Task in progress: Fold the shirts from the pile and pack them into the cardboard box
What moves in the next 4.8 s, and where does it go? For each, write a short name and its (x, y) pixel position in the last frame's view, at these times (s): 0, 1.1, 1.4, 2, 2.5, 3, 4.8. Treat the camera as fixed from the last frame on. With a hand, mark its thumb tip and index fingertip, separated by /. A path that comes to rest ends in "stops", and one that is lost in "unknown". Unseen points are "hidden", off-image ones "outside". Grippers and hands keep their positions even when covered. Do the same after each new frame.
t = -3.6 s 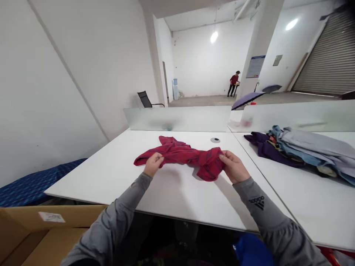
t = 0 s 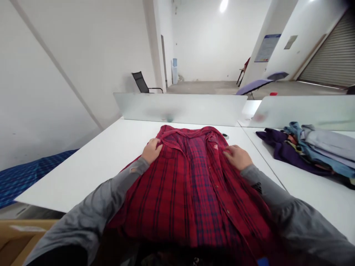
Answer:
red plaid shirt: (191, 185) (187, 186) (192, 184) (194, 169) (190, 176) (190, 176) (193, 185)
left hand: (163, 145)/(163, 142) (158, 174)/(158, 163) (166, 143)/(165, 140) (181, 123)/(179, 118) (156, 147)/(156, 142) (163, 176)/(162, 166) outside/(208, 240)
right hand: (222, 153)/(222, 150) (294, 159)/(291, 160) unknown

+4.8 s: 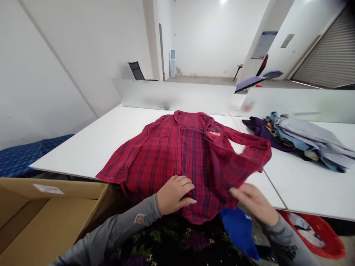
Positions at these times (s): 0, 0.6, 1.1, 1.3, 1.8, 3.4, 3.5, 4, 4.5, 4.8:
red plaid shirt: (186, 155) (186, 154) (183, 152) (185, 150) (185, 151) (186, 150) (186, 152) (181, 150) (183, 154) (185, 154)
left hand: (196, 203)/(195, 189) (211, 186)/(210, 177) (202, 179)/(207, 176) (198, 173)/(208, 171) (192, 186)/(198, 190) (158, 137)/(159, 131) (157, 138)/(159, 132) (164, 167)/(159, 178) (164, 193)/(168, 185) (165, 215)/(159, 218)
right hand: (232, 190)/(234, 200) (207, 152)/(207, 156) (209, 120)/(209, 122) (208, 109)/(208, 112) (202, 122)/(201, 124) (188, 146)/(187, 141) (189, 149)/(187, 144) (190, 188)/(187, 181) (201, 176)/(197, 173) (190, 204)/(185, 204)

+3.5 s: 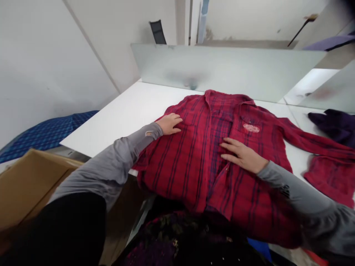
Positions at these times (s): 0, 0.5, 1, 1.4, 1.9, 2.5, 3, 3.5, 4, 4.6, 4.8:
red plaid shirt: (215, 151) (221, 165) (221, 168) (227, 172) (213, 154) (214, 154) (217, 154) (213, 151) (213, 152) (215, 152) (217, 150)
left hand: (181, 130)/(183, 122) (193, 185)/(184, 196) (187, 206)/(190, 191) (185, 226)/(177, 226) (211, 200)/(215, 188) (213, 111)/(210, 112) (236, 114)/(229, 113) (231, 108)/(229, 108) (220, 120)/(214, 118) (217, 122)/(216, 125) (215, 113)/(217, 113)
right hand: (222, 151)/(219, 142) (223, 213)/(218, 199) (250, 212)/(241, 202) (225, 242)/(215, 236) (254, 128)/(248, 128) (242, 132)/(238, 131) (247, 131)/(242, 128) (255, 128)/(250, 127) (241, 128)/(239, 131) (225, 136)/(228, 140) (226, 136)/(227, 139)

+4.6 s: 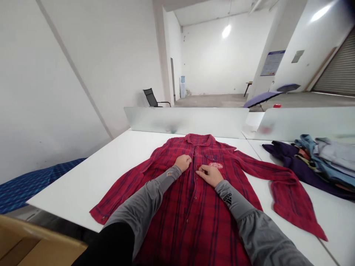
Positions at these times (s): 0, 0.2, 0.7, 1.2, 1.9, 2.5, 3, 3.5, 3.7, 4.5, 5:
red plaid shirt: (193, 188) (195, 186) (195, 186) (195, 184) (191, 186) (186, 191) (187, 196) stops
left hand: (190, 159)/(190, 161) (188, 151)/(190, 151) (195, 146)/(194, 146) (197, 138)/(197, 139) (189, 148)/(189, 149) (169, 224)/(173, 229) (186, 229)/(182, 226) (181, 239)/(183, 244) (183, 230)/(178, 226) (171, 221)/(174, 223) (174, 220)/(173, 223)
right hand: (197, 171)/(201, 174) (198, 171)/(200, 174) (201, 168)/(201, 171) (208, 159)/(207, 162) (201, 169)/(199, 171) (183, 212)/(190, 218) (196, 222)/(200, 224) (201, 219)/(203, 217) (203, 218)/(205, 216) (202, 222)/(205, 223) (201, 222)/(205, 223)

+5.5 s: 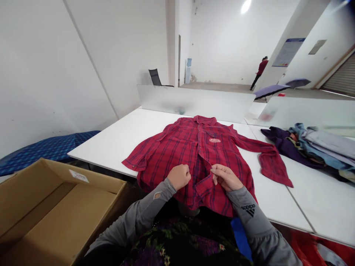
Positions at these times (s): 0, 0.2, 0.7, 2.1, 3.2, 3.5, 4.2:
left hand: (188, 173)/(187, 175) (187, 170)/(188, 173) (193, 181)/(200, 176) (185, 172)/(186, 172) (211, 142)/(208, 136) (211, 142)/(208, 136) (211, 141)/(204, 141)
right hand: (211, 170)/(213, 173) (211, 169)/(213, 173) (213, 166)/(214, 168) (241, 196)/(236, 193) unknown

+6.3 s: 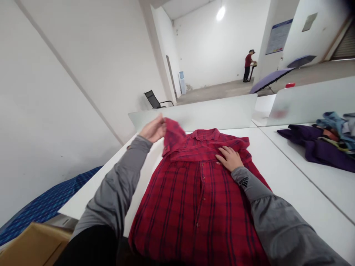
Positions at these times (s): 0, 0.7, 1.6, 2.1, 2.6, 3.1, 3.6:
left hand: (163, 114)/(167, 121) (174, 155)/(174, 152) (173, 149)/(173, 148) (165, 147)/(166, 146) (184, 158)/(183, 150) (186, 161)/(187, 154) (206, 181)/(210, 178)
right hand: (217, 155)/(218, 149) (223, 157)/(225, 157) (235, 149)/(241, 143) (236, 147)/(243, 139) (218, 156)/(219, 148) (216, 165)/(215, 159) outside/(205, 259)

